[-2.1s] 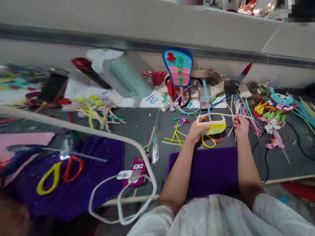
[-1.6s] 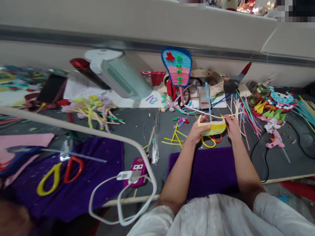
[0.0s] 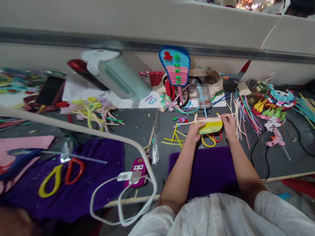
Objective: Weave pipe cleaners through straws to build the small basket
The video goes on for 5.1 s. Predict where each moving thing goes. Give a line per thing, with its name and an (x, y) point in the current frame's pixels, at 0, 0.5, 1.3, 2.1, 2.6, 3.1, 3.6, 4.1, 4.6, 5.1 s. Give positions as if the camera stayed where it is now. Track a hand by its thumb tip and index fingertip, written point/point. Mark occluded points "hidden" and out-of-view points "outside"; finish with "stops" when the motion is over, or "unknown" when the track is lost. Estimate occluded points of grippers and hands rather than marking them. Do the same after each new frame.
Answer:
yellow woven pipe-cleaner basket piece: (211, 125) (210, 126) (210, 126) (209, 129) (211, 131) (211, 132) (212, 134) stops
left hand: (207, 123)/(205, 119) (207, 123)/(205, 119) (208, 123)/(205, 120) (210, 125)/(208, 123) (208, 124)/(200, 114) (206, 122)/(208, 123) (208, 124)/(205, 126) (211, 126)/(211, 128) (211, 124)/(210, 127) (208, 122)/(207, 124)
right hand: (223, 116)/(222, 117) (223, 115)/(221, 117) (219, 118)/(217, 118) (212, 123)/(212, 121) (212, 123)/(212, 120) (214, 123)/(212, 120) (213, 122)/(212, 123) (211, 124)/(214, 121) (217, 118)/(216, 121) (221, 116)/(220, 119)

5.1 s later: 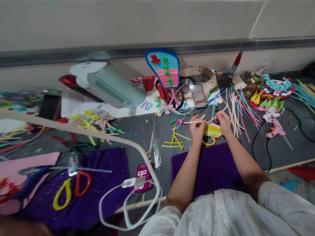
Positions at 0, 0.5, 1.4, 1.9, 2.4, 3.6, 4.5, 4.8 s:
yellow woven pipe-cleaner basket piece: (213, 130) (212, 131) (205, 124) (207, 124) (207, 124) (204, 125) (204, 120) (206, 122)
pale pink pipe cleaner: (207, 121) (207, 122) (202, 118) (202, 117) (202, 118) (201, 118) (202, 115) (204, 117)
right hand: (217, 113)/(216, 116) (215, 114)/(214, 118) (216, 114)/(215, 116) (218, 114)/(216, 115) (217, 113)/(216, 114) (206, 120)/(202, 117) (218, 111)/(220, 109) (213, 111)/(214, 113)

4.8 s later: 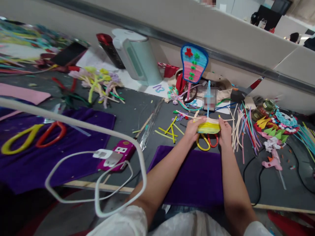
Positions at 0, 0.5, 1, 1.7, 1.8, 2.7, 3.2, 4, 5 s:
left hand: (207, 119)/(205, 118) (207, 119)/(206, 118) (201, 115)/(200, 116) stops
right hand: (220, 119)/(219, 121) (219, 119)/(218, 121) (221, 119)/(221, 121) (224, 119)/(221, 119) (225, 119)/(221, 119) (225, 119)/(221, 118) (224, 119)/(222, 119) (227, 118)/(226, 118) (227, 119)/(225, 119)

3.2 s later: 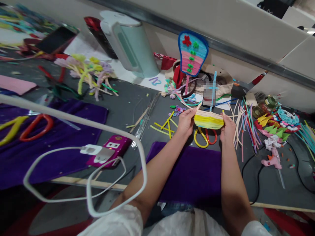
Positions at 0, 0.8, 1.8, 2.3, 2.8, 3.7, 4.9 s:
yellow woven pipe-cleaner basket piece: (209, 119) (212, 120) (212, 121) (211, 123) (213, 124) (211, 125) (211, 127)
pale pink pipe cleaner: (210, 113) (212, 114) (213, 116) (212, 117) (213, 118) (212, 119) (212, 121)
left hand: (199, 109)/(197, 111) (201, 111)/(199, 111) (200, 110)/(199, 113) (200, 112)/(199, 117) (204, 113)/(202, 116) (203, 116)/(202, 115) (199, 121)/(201, 120)
right hand: (224, 115)/(222, 115) (227, 115)/(226, 115) (227, 116)/(225, 115) (227, 116)/(225, 117) (227, 117)/(226, 117) (227, 117)/(225, 121) (225, 118)/(223, 122)

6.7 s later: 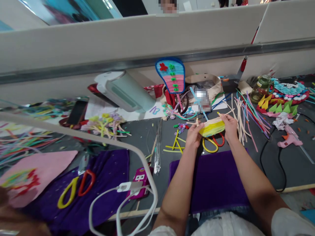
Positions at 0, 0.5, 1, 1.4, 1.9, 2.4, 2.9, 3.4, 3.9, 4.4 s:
left hand: (204, 123)/(201, 122) (207, 124)/(204, 123) (207, 125)/(204, 123) (205, 123)/(202, 122) (196, 118)/(202, 118) (203, 124)/(204, 120) (207, 125)/(209, 122) stops
right hand: (222, 115)/(221, 118) (223, 115)/(226, 116) (224, 114)/(228, 114) (225, 115)/(230, 115) (226, 115)/(228, 117) (219, 116)/(224, 117) (212, 120)/(216, 120) (212, 120)/(213, 122) (214, 118)/(216, 119) (212, 119)/(214, 119)

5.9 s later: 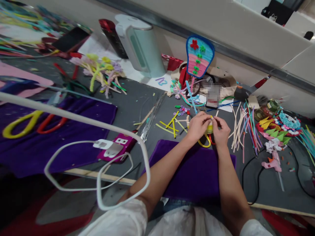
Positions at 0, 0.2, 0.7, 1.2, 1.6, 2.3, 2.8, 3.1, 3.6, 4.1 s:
yellow woven pipe-cleaner basket piece: (209, 128) (209, 127) (210, 127) (211, 127) (211, 127) (211, 119) (210, 125) stops
left hand: (210, 120)/(213, 120) (209, 120)/(213, 120) (210, 122)/(214, 121) (209, 122)/(216, 120) (209, 121)/(211, 121) (203, 112)/(195, 108) (209, 119)/(209, 116) (210, 120)/(209, 118) (207, 119)/(206, 116) (208, 119)/(207, 116)
right hand: (215, 120)/(213, 118) (214, 121)/(212, 117) (215, 121)/(217, 114) (214, 121)/(217, 117) (215, 121)/(215, 118) (224, 119)/(227, 119) (222, 123)/(218, 118) (219, 125)/(214, 121) (220, 123)/(219, 122) (224, 121)/(223, 122)

